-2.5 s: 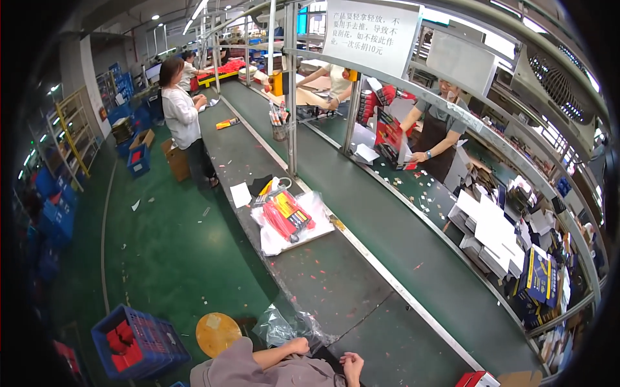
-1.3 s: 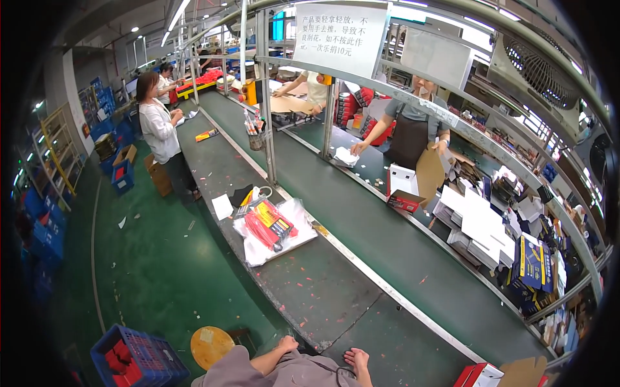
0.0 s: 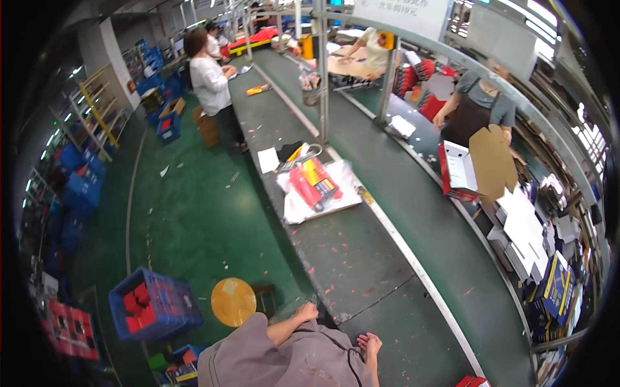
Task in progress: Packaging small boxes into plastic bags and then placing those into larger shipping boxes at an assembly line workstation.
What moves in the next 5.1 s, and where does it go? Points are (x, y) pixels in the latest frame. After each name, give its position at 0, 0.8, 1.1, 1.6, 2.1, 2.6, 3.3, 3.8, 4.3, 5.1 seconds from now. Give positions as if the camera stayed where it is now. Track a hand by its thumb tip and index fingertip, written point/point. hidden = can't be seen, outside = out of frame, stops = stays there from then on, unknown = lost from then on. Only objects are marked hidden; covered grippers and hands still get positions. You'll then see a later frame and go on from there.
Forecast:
red power inverter in plastic wrap: (314, 182) (314, 182) (310, 177) (313, 175) (404, 228) (389, 259) (412, 279) (469, 263) (467, 272) (466, 288)
clear plastic bag: (291, 310) (276, 277) (266, 272) (261, 224) (337, 224) (373, 239) (367, 268) (393, 253) (407, 250) (407, 252)
red cardboard box with open lid: (463, 171) (463, 171) (463, 171) (463, 171) (463, 171) (463, 171) (463, 171) (463, 171) (475, 249) (470, 274)
left hand: (316, 311)/(314, 311) (278, 286)/(279, 289) (268, 280)/(269, 282) (254, 231)/(254, 234) (364, 238)/(366, 238) (381, 259)/(387, 263) (383, 267)/(386, 278) (427, 238)/(424, 242) (443, 253)/(442, 250) (450, 267)/(445, 269)
right hand: (369, 335)/(366, 333) (308, 209)/(325, 184) (303, 196)/(314, 169) (310, 181)/(325, 166) (401, 227)/(414, 230) (400, 262)/(412, 269) (440, 286)/(436, 284) (480, 269)/(481, 277) (485, 288)/(494, 291) (475, 289)/(481, 289)

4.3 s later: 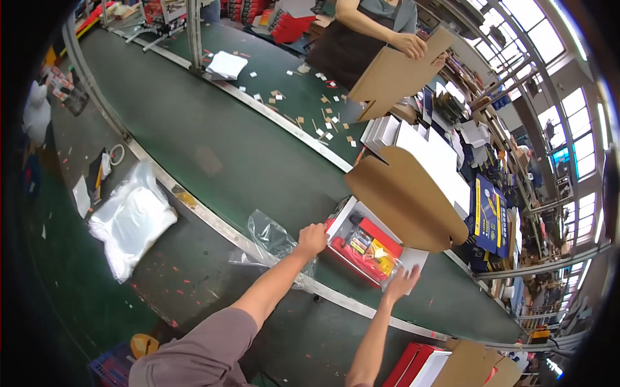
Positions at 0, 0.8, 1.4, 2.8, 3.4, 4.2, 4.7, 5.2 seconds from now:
red power inverter in plastic wrap: (369, 249) (375, 250) (413, 261) stops
clear plastic bag: (274, 247) (275, 250) (167, 296) (211, 354) (190, 320) (189, 309) (186, 307) (192, 296)
red cardboard box with open lid: (373, 240) (378, 244) (422, 260) stops
left hand: (326, 235)/(324, 229) (342, 257)/(336, 258) (185, 312)/(183, 319) (207, 372)/(208, 364) (223, 362)/(232, 360) (238, 345)/(237, 340) (222, 335)/(224, 327) (223, 321)/(226, 314)
right hand: (401, 267)/(415, 266) (387, 263)/(396, 260) (194, 332)/(194, 323) (253, 350)/(246, 355) (240, 328)/(235, 328) (242, 319)/(239, 316) (227, 306)/(223, 304) (232, 302)/(229, 299)

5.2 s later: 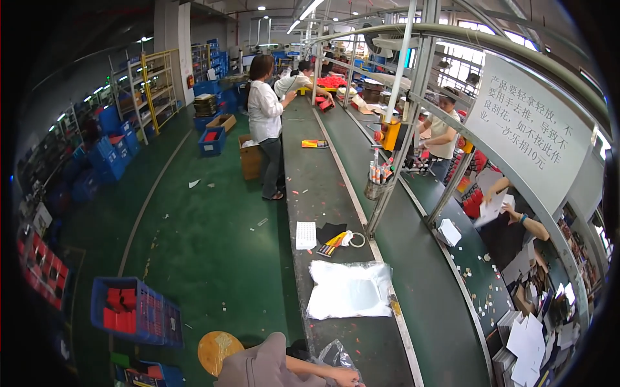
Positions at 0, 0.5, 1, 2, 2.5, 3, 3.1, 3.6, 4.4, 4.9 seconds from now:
clear plastic bag: (336, 360) (342, 364) (371, 382) outside outside outside (336, 386) (353, 377) outside outside
left hand: (352, 386)/(355, 384) outside (366, 380)/(367, 370) outside outside/(378, 384) (376, 382)/(367, 379) (364, 375)/(355, 378) (334, 374)/(334, 375) (372, 372)/(379, 373) (340, 378)/(339, 377)
right hand: (361, 380)/(356, 377) outside/(362, 386) outside outside outside outside (361, 386)/outside (359, 375)/(357, 375) outside outside

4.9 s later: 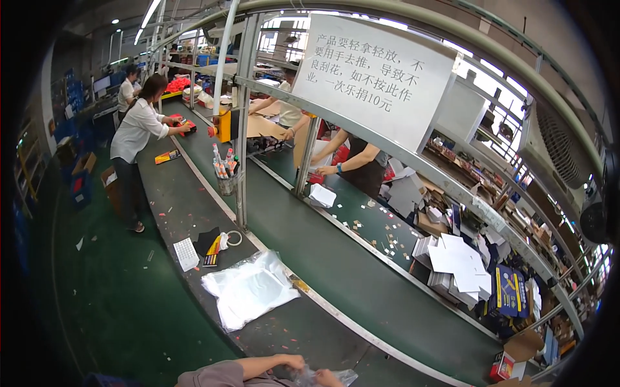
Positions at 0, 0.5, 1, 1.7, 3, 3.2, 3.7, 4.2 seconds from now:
clear plastic bag: (318, 377) (305, 383) stops
left hand: (300, 370)/(299, 369) (290, 373)/(281, 374) stops
right hand: (320, 374)/(320, 371) (305, 384)/(306, 382) (304, 386)/(306, 383) (310, 385)/(312, 385) stops

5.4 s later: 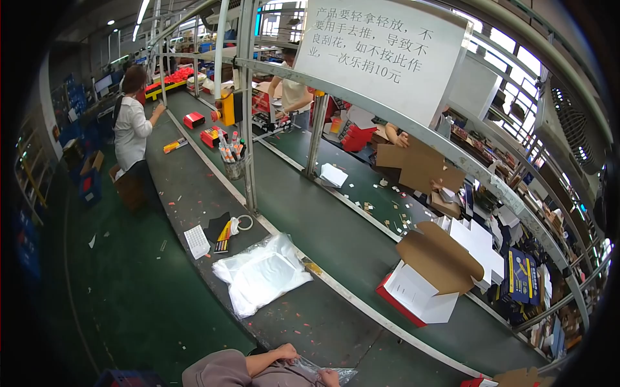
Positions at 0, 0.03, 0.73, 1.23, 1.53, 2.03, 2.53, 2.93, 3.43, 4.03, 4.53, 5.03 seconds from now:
clear plastic bag: (316, 370) (316, 370) (315, 370) (318, 370) (318, 366) (314, 357) (312, 360) (322, 365) (326, 369) (339, 360) (354, 357) (363, 375)
red cardboard box with open lid: (419, 288) (419, 288) (419, 288) (419, 288) (428, 302) (432, 321) outside outside outside outside stops
left hand: (301, 358)/(297, 360) (300, 358)/(295, 360) (296, 356)/(292, 358) (294, 355)/(291, 357) (296, 341)/(293, 340) (293, 352)/(285, 353) (295, 370)/(290, 368) (300, 372)/(294, 371) (306, 377)/(298, 377) (313, 366)/(308, 366) (333, 360)/(330, 357) (341, 371)/(330, 372)
right hand: (319, 371)/(320, 368) (318, 372)/(319, 369) (315, 370)/(314, 374) (349, 352)/(348, 352) (416, 323)/(428, 316) (422, 341)/(428, 335) outside outside outside outside outside outside

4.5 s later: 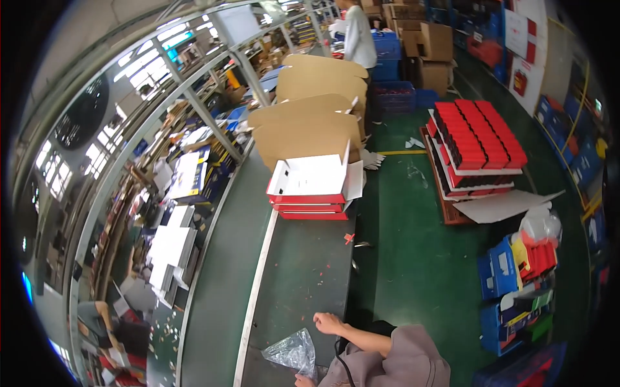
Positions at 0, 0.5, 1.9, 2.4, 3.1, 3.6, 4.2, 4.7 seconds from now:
clear plastic bag: (294, 351) (305, 339) (306, 358) stops
left hand: (304, 369)/(305, 369) (312, 358)/(318, 365) (317, 379)/(325, 378) stops
right hand: (318, 321)/(315, 319) (329, 335)/(328, 334) (323, 330)/(330, 332) (323, 330)/(329, 333) (321, 332)/(325, 335) (322, 332)/(327, 335) (325, 331)/(331, 333) (327, 330)/(332, 332)

